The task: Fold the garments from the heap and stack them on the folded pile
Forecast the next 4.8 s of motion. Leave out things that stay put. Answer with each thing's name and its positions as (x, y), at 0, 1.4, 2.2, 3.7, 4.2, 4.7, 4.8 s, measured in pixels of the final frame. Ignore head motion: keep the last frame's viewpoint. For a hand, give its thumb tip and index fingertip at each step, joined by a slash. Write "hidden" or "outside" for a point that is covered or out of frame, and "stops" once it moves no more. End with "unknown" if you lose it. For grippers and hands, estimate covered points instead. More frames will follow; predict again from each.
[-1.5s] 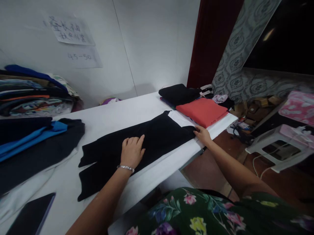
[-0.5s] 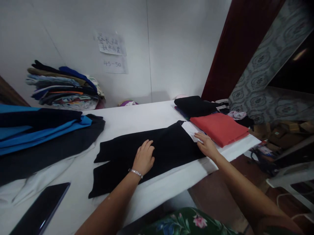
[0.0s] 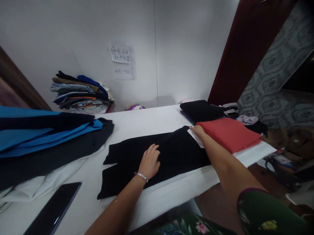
left hand: (155, 161)/(161, 156) (148, 138)/(146, 138) (136, 142)/(131, 143) (160, 149)/(160, 143) (166, 152)/(165, 142) (163, 183)/(163, 173) (163, 185)/(164, 174)
right hand: (190, 127)/(192, 129) (178, 137)/(174, 131) (178, 137)/(175, 133) (192, 130)/(191, 127) (201, 164)/(196, 159) (194, 171)/(188, 167) (194, 169)/(189, 166)

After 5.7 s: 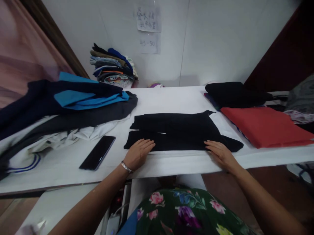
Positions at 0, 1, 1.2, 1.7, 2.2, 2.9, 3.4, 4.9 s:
left hand: (145, 151)/(157, 146) (142, 113)/(140, 114) (149, 116)/(144, 116) (148, 116)/(149, 113) (150, 114)/(151, 115) (149, 115)/(150, 115) (151, 115)/(152, 116) (179, 129)/(179, 121)
right hand: (209, 151)/(203, 147) (176, 136)/(175, 126) (176, 135)/(175, 126) (176, 135)/(174, 124) (203, 112)/(201, 110) (203, 113)/(204, 111) (177, 129)/(175, 120) (213, 125)/(213, 120)

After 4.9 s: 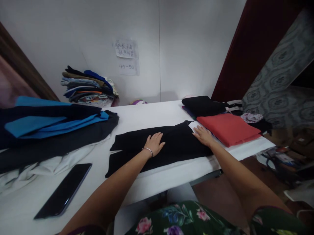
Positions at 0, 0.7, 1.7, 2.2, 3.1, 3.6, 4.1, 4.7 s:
left hand: (164, 142)/(163, 134) (158, 145)/(156, 136) (114, 152)/(111, 152) (117, 150)/(118, 158) (129, 143)/(128, 139) (164, 148)/(162, 137) (163, 148)/(161, 137) unknown
right hand: (193, 134)/(193, 129) (163, 147)/(161, 138) (163, 151)/(159, 141) (163, 151)/(160, 141) (163, 151)/(159, 142) (174, 153)/(170, 144) (204, 145)/(201, 139) (195, 128)/(197, 131)

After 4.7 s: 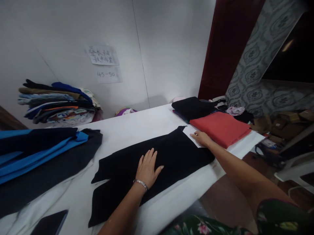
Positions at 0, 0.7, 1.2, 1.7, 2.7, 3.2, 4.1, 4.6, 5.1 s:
right hand: (191, 134)/(194, 136) (191, 136)/(193, 133) (184, 128)/(187, 129) (185, 128)/(187, 128) (203, 143)/(205, 142) (191, 143)/(190, 136) (176, 136)/(177, 132) (200, 139)/(201, 135) (203, 143)/(204, 141)

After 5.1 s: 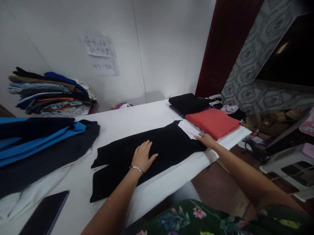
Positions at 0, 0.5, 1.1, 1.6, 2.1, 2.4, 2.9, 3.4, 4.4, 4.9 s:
white long-sleeve top with black sleeves: (156, 149) (156, 149) (156, 149) (156, 149) (156, 149) (158, 151) (159, 151) (157, 151) (175, 133) (182, 142)
left hand: (156, 153)/(153, 143) (156, 153)/(152, 143) (155, 154)/(152, 143) (155, 154)/(152, 143) (131, 159)/(126, 150) (106, 165)/(95, 166) (105, 157)/(109, 165) (107, 158)/(107, 160) (173, 111)/(170, 112) (193, 120)/(191, 119)
right hand: (195, 136)/(197, 134) (190, 138)/(190, 131) (175, 135)/(175, 126) unknown

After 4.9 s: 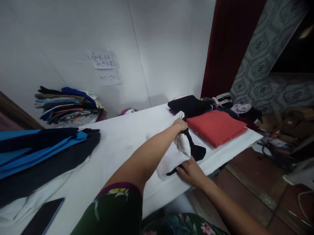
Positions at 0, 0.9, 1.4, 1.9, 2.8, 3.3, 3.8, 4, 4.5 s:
white long-sleeve top with black sleeves: (177, 150) (177, 146) (175, 149) (175, 149) (175, 147) (156, 146) (139, 152) (135, 156) (135, 156)
left hand: (189, 126)/(188, 125) (167, 131)/(169, 129) (178, 149)/(172, 139) (174, 137)/(168, 134) (158, 141)/(152, 141) (142, 137)/(136, 135) (122, 153)/(115, 150) (130, 154)/(123, 145) (136, 157)/(129, 146)
right hand: (177, 167)/(174, 164) (193, 168)/(185, 159) (171, 135)/(171, 128) (173, 135)/(173, 130) (192, 135)/(194, 129) (174, 134)/(175, 132) (156, 145)/(162, 136) (143, 157)/(143, 141) (138, 148)/(139, 138)

